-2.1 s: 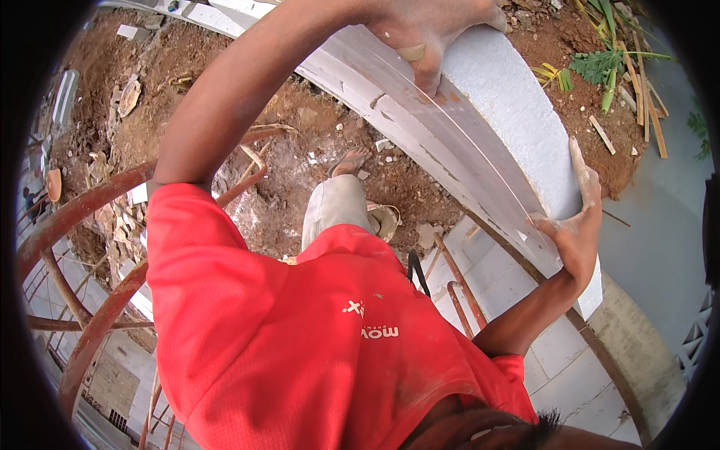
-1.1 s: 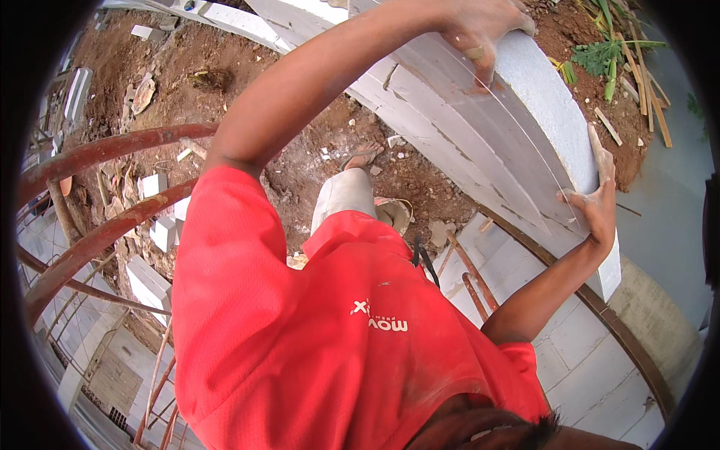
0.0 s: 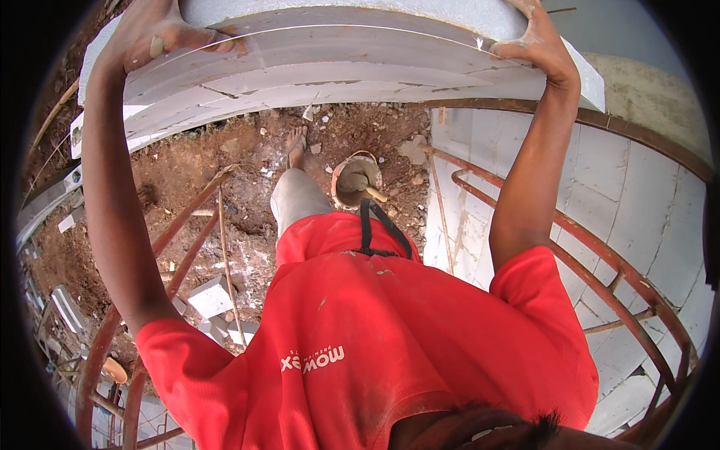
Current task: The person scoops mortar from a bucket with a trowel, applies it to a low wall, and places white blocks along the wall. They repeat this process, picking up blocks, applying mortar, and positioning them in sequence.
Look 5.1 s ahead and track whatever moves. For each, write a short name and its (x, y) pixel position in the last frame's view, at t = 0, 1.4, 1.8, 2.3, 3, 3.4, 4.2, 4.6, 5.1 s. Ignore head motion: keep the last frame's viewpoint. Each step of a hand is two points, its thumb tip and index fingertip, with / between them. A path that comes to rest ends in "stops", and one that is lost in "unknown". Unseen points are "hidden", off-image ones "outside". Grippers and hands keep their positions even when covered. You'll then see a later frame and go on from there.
large white concrete block: (349, 19) (284, 25) (290, 25) (275, 23) (229, 30) (221, 31) (267, 65) (286, 43) (287, 29)
left hand: (222, 40)/outside (167, 14)/(143, 20) (77, 160)/(87, 132) (124, 99)/(132, 73) (127, 88)/(138, 61) (128, 87)/(142, 58) (118, 99)/(120, 78) stops
right hand: (490, 63)/outside outside outside outside outside outside (170, 16)/outside outside outside

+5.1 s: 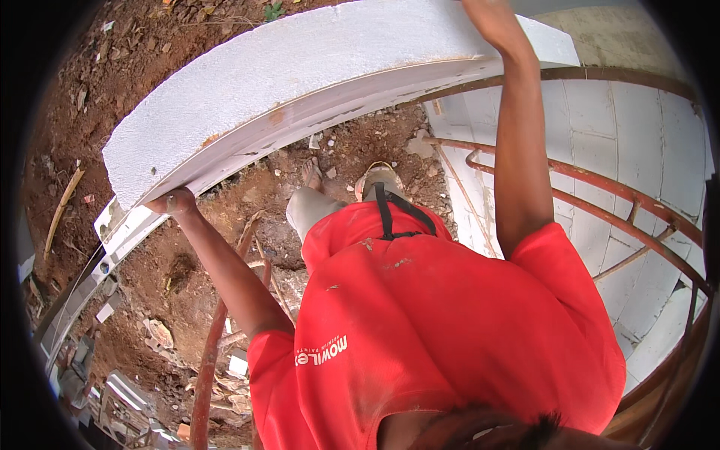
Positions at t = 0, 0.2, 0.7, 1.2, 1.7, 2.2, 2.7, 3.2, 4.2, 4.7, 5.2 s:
large white concrete block: (298, 84) (290, 88) (282, 86) (287, 88) (286, 88) (275, 85) (258, 96) (295, 90) stops
left hand: (147, 192)/(131, 166) (153, 196)/(136, 167) (157, 192)/(146, 170) (205, 178)/(189, 161) (201, 180)/(188, 166) (214, 183)/(197, 163) (218, 174)/(197, 145) (215, 177)/(155, 192) (363, 318)/(368, 327) (387, 330)/(389, 334) (322, 334)/(314, 340)
right hand: outside outside outside outside outside/(468, 5) outside (322, 7)/outside (500, 92)/(485, 83) (417, 224)/(419, 222) (404, 257)/(405, 255) (392, 233)/(394, 233)

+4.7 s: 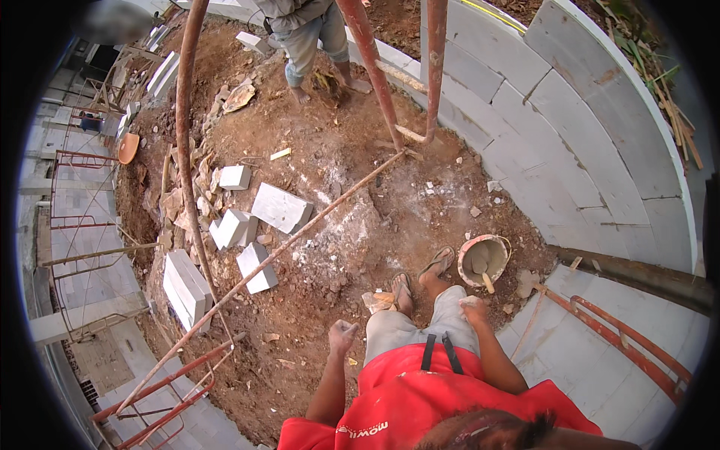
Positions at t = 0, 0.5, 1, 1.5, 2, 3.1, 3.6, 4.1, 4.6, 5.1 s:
mortar bucket with trowel inside: (484, 260) (484, 260) (477, 265) (472, 272) (469, 285) (498, 244) (506, 215) (455, 179) (424, 194) (440, 194)
left hand: (358, 325)/(351, 330) (380, 211)/(367, 203) (418, 67)/(411, 72) (403, 65)/(401, 87) (342, 55)/(341, 65) (430, 84)/(421, 83) (437, 117)/(426, 104) unknown
right hand: (458, 300)/(460, 301) (476, 276)/(476, 278) (494, 231)/(495, 237) (492, 243)/(489, 245) (493, 251)/(501, 243) (513, 246)/(518, 247) (522, 205)/(525, 208) (460, 177)/(474, 180) (422, 187)/(430, 187) (448, 197)/(456, 194)

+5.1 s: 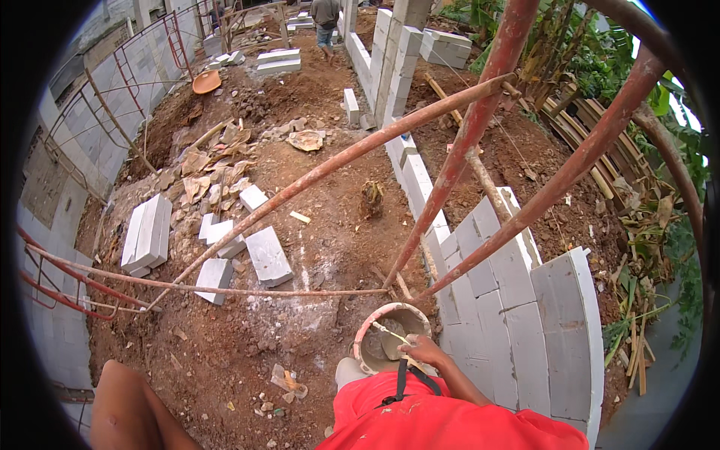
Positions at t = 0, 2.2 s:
mortar bucket with trowel inside: (393, 337) (492, 291)
left hand: (290, 416)/(304, 424) (550, 181)/(533, 199)
right hand: (399, 349)/(406, 349) (489, 283)/(494, 292)

